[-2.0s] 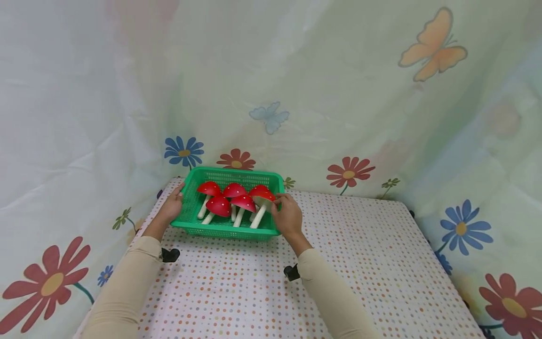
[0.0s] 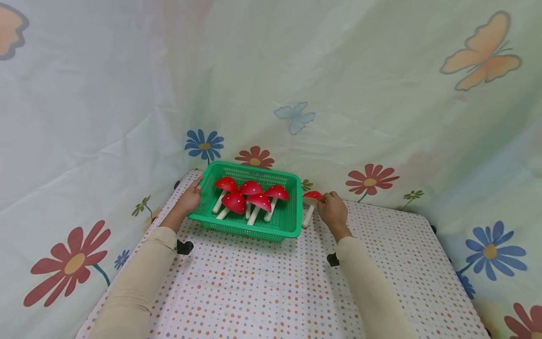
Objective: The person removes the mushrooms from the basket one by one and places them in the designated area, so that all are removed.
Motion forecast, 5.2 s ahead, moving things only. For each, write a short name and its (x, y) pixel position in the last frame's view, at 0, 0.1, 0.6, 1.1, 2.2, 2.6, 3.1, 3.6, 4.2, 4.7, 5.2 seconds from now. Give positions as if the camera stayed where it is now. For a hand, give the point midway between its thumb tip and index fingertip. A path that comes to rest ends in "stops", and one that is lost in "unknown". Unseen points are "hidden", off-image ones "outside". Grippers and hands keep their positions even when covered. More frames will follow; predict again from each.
pinkish-red toy mushroom: (258, 205) (258, 205) (258, 205) (258, 205) (255, 200) (254, 200) (255, 199) (269, 196) (311, 188) (345, 197) (342, 210)
right hand: (333, 201) (333, 203) (311, 197) (273, 204) (276, 199) (276, 199) (281, 196) (294, 191) (338, 186) (370, 199) (367, 210)

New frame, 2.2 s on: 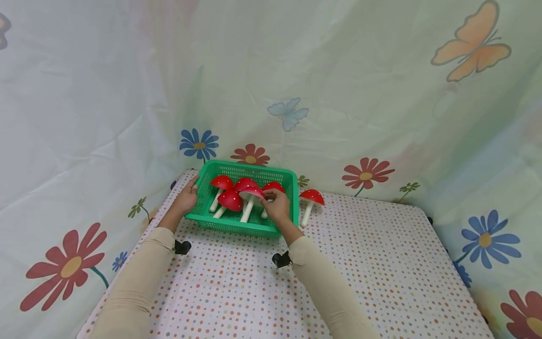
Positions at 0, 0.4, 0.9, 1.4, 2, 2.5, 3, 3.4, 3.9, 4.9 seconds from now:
pinkish-red toy mushroom: (252, 198) (251, 198) (252, 197) (266, 193) (307, 185) (341, 192) (339, 205) (338, 208) stops
right hand: (273, 196) (273, 197) (277, 193) (290, 188) (334, 181) (366, 193) (363, 205) (362, 211) (356, 202) (256, 199)

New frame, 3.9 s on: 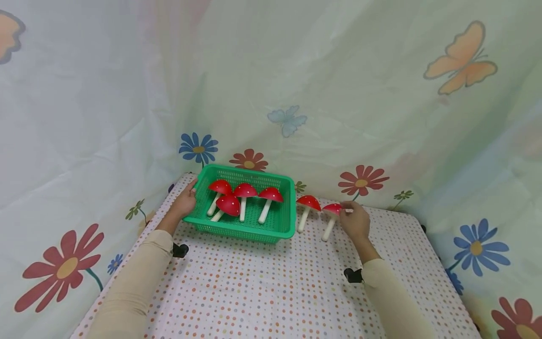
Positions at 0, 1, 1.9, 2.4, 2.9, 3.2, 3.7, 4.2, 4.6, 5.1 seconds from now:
red-capped toy mushroom: (226, 206) (226, 206) (226, 206) (226, 207) (226, 204) (224, 202) (225, 201) (224, 201) (227, 200) (242, 191)
right hand: (352, 208) (255, 203) (249, 210) (249, 209) (246, 206) (245, 204) (246, 201) (247, 204) (253, 201) (269, 191)

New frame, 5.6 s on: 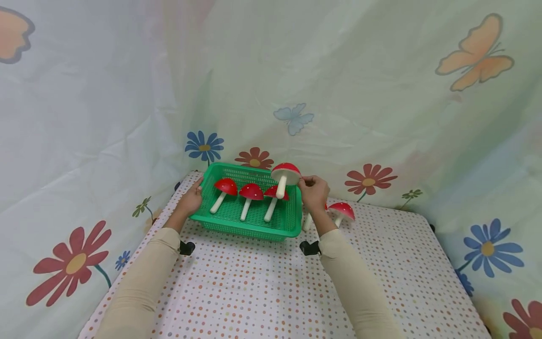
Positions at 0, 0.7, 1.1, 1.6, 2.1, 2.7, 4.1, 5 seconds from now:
red-capped toy mushroom: (285, 176) (359, 188) (372, 212) (367, 219) (367, 219) stops
right hand: (313, 180) (388, 198) (402, 220) (398, 225) (398, 228) (394, 229) (289, 191) (293, 193)

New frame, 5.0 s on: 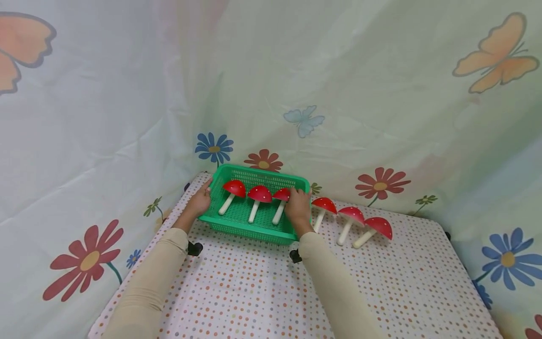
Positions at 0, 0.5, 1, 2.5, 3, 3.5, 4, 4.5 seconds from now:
red-capped toy mushroom: (283, 199) (283, 199) (282, 198) (282, 194) (301, 192) (326, 209) (324, 229) (320, 235)
right hand: (302, 196) (303, 199) (302, 204) (308, 192) (329, 192) (354, 209) (352, 228) (342, 236)

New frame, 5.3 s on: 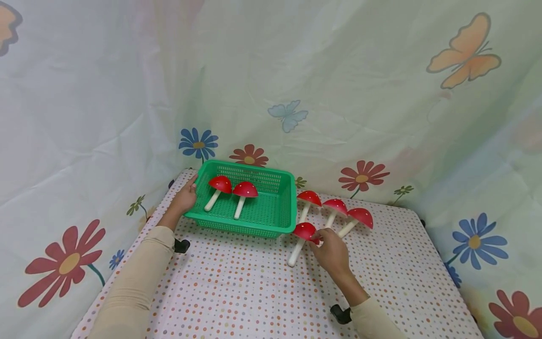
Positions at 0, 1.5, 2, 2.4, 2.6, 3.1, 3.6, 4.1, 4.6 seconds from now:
red-capped toy mushroom: (245, 194) (245, 194) (245, 194) (242, 194) (242, 195) (241, 193) (242, 195) (237, 194) (234, 197)
right hand: (323, 241) (262, 190) (262, 192) (262, 193) (261, 194) (260, 196) (261, 193) (256, 193) (253, 196)

